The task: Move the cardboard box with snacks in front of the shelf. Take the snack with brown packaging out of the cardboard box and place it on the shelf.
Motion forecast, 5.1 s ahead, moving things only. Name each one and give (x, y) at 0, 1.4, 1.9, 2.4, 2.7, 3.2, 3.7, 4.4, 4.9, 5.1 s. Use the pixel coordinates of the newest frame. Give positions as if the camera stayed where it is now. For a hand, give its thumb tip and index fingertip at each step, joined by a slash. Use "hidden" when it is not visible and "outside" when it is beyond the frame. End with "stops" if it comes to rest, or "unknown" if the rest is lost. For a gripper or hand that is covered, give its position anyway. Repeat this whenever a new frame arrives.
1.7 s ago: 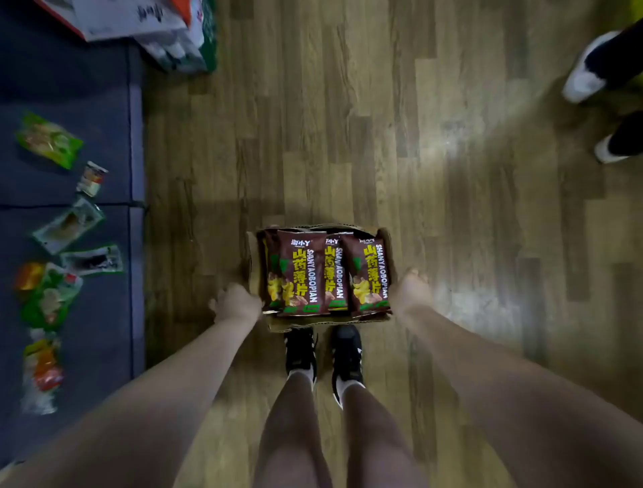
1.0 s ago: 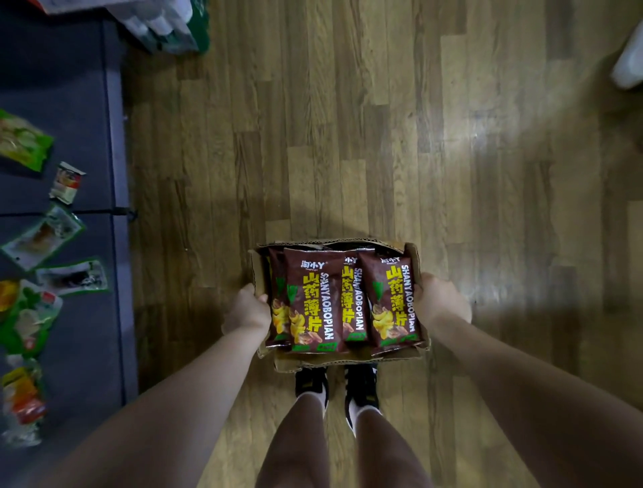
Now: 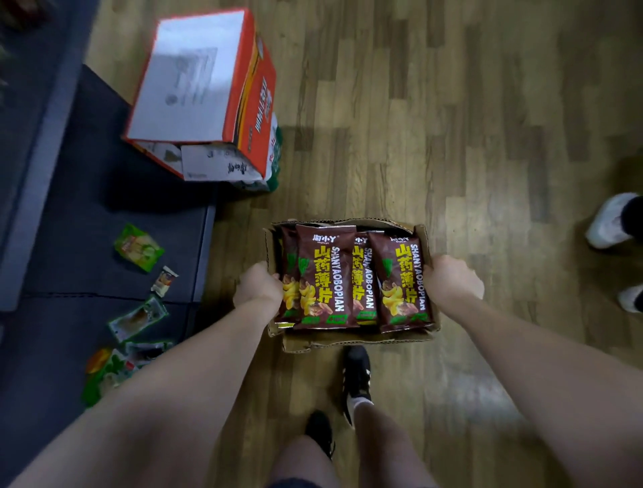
open cardboard box: (352, 284) outside outside outside outside outside outside outside stops
brown snack bag: (325, 277) outside outside outside outside outside outside outside outside outside
brown snack bag: (402, 280) outside outside outside outside outside outside outside outside outside
brown snack bag: (289, 277) outside outside outside outside outside outside outside stops
brown snack bag: (363, 277) outside outside outside outside outside outside outside stops
left hand: (273, 272)/(266, 265) outside outside outside outside outside/(45, 1) outside outside outside outside
right hand: (435, 265)/(435, 269) outside outside outside outside outside outside outside outside outside

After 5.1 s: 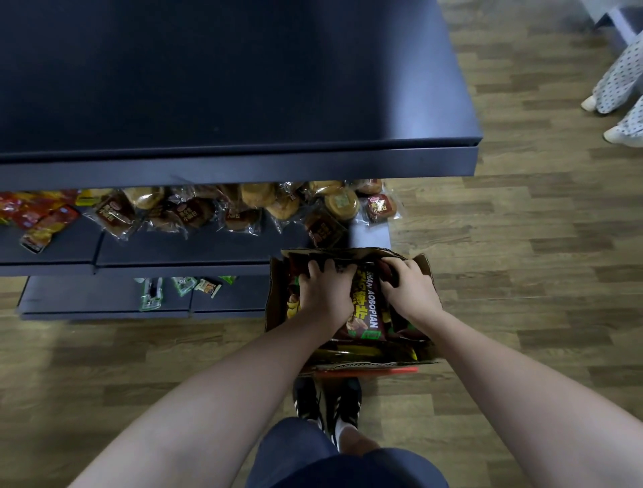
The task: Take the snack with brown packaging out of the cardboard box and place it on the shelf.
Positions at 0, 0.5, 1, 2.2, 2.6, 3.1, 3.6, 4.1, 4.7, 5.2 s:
brown snack bag: (325, 297) (314, 284) (254, 272) (39, 11) outside outside outside outside outside outside
brown snack bag: (402, 299) (390, 296) (349, 290) outside outside outside outside outside outside outside
left hand: (341, 291)/(351, 257) (318, 280)/(330, 240) (266, 290)/(269, 248) (6, 21)/outside outside outside outside outside outside outside
right hand: (383, 281)/(383, 257) (372, 283)/(370, 260) (327, 279)/(316, 237) outside outside outside outside outside outside outside

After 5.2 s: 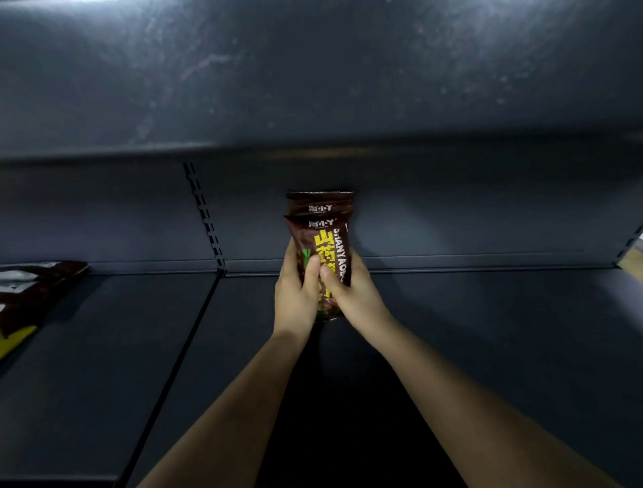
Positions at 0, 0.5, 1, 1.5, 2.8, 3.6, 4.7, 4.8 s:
brown snack bag: (321, 264) (316, 257) (312, 256) (311, 256) (310, 262) stops
left hand: (320, 254)/(308, 237) (346, 269)/(298, 238) (351, 276)/(295, 242) (317, 281)/(299, 262) outside outside outside outside
right hand: (314, 264)/(328, 243) (303, 295)/(329, 251) (310, 298)/(322, 260) (361, 299)/(360, 280) outside outside outside outside

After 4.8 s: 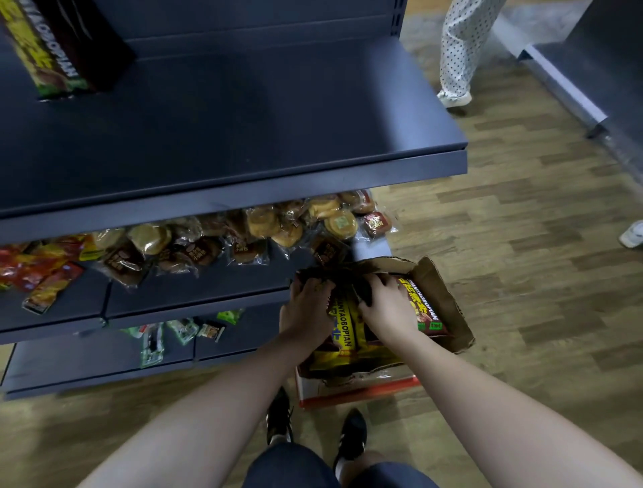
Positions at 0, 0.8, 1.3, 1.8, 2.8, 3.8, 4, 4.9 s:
brown snack bag: (315, 305) (257, 286) (154, 238) (2, 105) (23, 44) outside outside (9, 37)
brown snack bag: (370, 303) (352, 276) (281, 224) (139, 104) (58, 4) outside outside outside
left hand: (329, 314)/(332, 280) (273, 302)/(271, 258) (191, 242)/(149, 184) (63, 126)/outside (70, 60)/(17, 2) outside outside outside
right hand: (359, 297)/(367, 273) (336, 266)/(345, 222) (267, 204)/(276, 144) (139, 93)/(149, 32) outside outside outside outside

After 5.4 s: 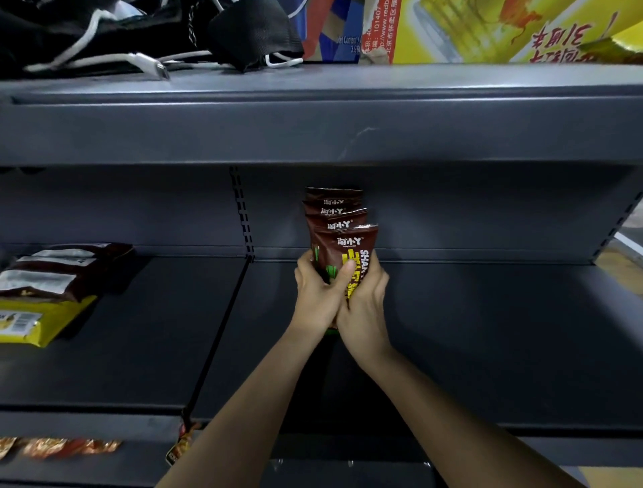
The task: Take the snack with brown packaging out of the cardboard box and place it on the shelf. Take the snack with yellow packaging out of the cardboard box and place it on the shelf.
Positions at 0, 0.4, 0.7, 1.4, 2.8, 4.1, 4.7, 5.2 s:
left hand: (357, 261)/(321, 249) (355, 261)/(325, 258) (353, 259)/(327, 264) (331, 309)/(315, 291) outside outside outside outside
right hand: (331, 281)/(367, 248) (313, 321)/(359, 249) (308, 312)/(360, 250) (395, 330)/(401, 297) outside outside outside outside

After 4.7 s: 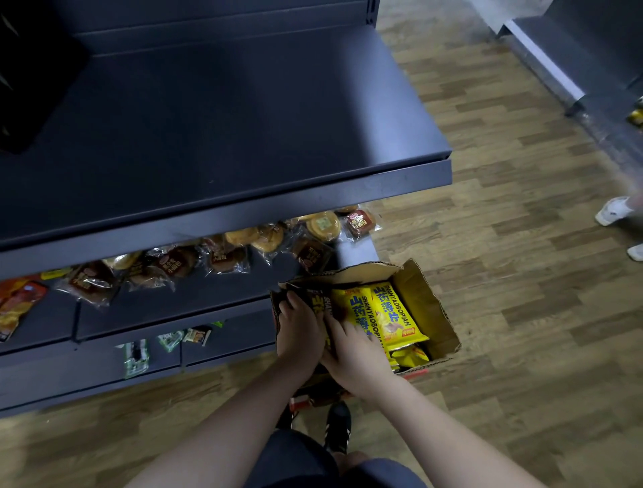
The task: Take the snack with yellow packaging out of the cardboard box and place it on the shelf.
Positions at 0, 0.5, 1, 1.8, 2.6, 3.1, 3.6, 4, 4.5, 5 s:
brown snack bag: (313, 317) (311, 324) (307, 322) (304, 323) (295, 318) (136, 286) outside outside outside outside
yellow snack bag: (362, 320) (358, 323) (357, 328) (367, 321) (362, 262) (310, 197) (195, 116) (162, 94) (172, 99) (158, 91)
left hand: (320, 310)/(287, 291) (333, 314)/(319, 297) (335, 312)/(320, 290) (317, 318)/(325, 287) (301, 314)/(308, 275) (178, 257)/(138, 205) outside outside outside outside
right hand: (318, 346)/(328, 310) (344, 324)/(351, 308) (336, 318)/(347, 296) (355, 317)/(360, 294) (355, 298)/(368, 256) (267, 223)/(277, 154) (27, 75)/outside outside outside outside

